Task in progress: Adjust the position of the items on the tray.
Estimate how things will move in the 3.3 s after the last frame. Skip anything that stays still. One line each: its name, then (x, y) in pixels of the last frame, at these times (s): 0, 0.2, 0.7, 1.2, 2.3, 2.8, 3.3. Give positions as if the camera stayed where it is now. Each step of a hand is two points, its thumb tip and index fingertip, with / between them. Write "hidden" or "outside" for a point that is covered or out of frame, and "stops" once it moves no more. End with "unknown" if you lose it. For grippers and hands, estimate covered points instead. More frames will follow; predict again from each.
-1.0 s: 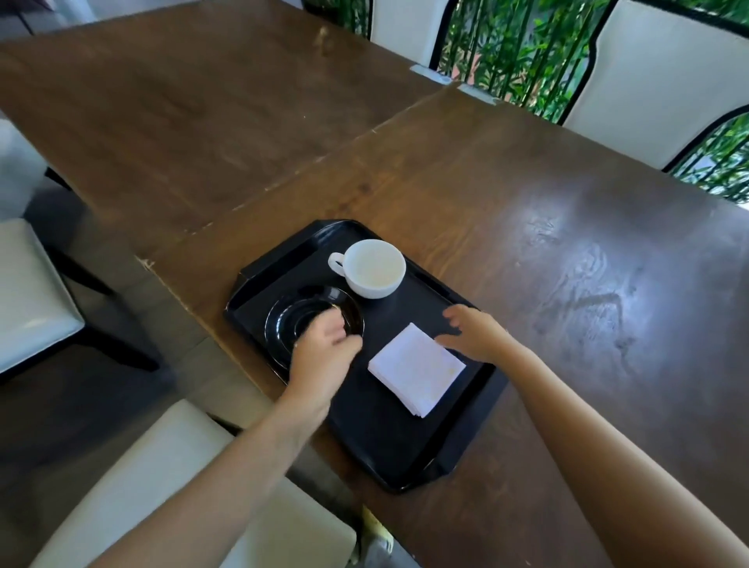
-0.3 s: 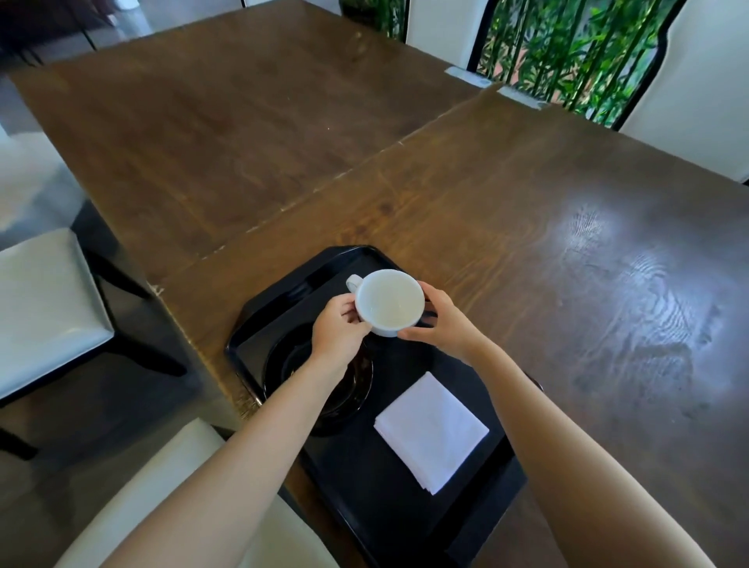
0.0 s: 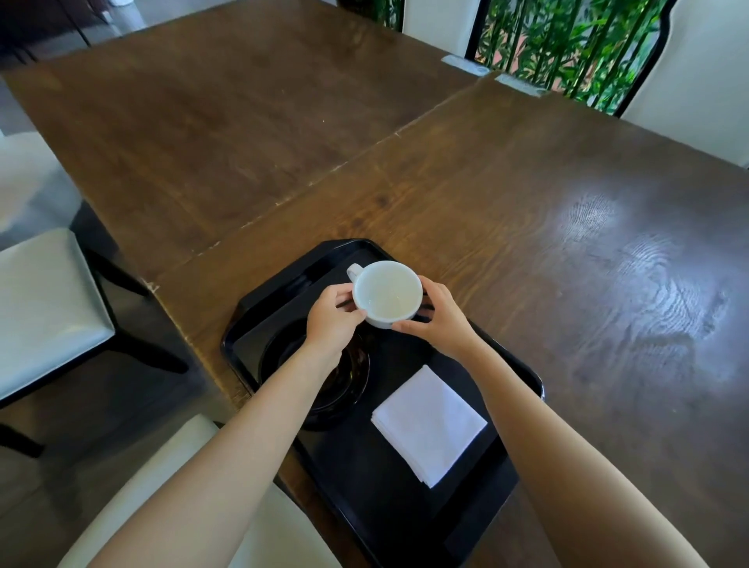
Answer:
left hand: (364, 312)/(357, 287) (365, 309)/(356, 284) (367, 301)/(359, 277) (282, 345)/(278, 316) (285, 352)/(283, 325) (402, 456)/(380, 408) (403, 449)/(387, 405)
right hand: (390, 322)/(406, 276) (391, 320)/(406, 275) (391, 318)/(407, 274) (380, 373)/(396, 338) (373, 372)/(390, 326) (422, 445)/(452, 374) (424, 441)/(454, 374)

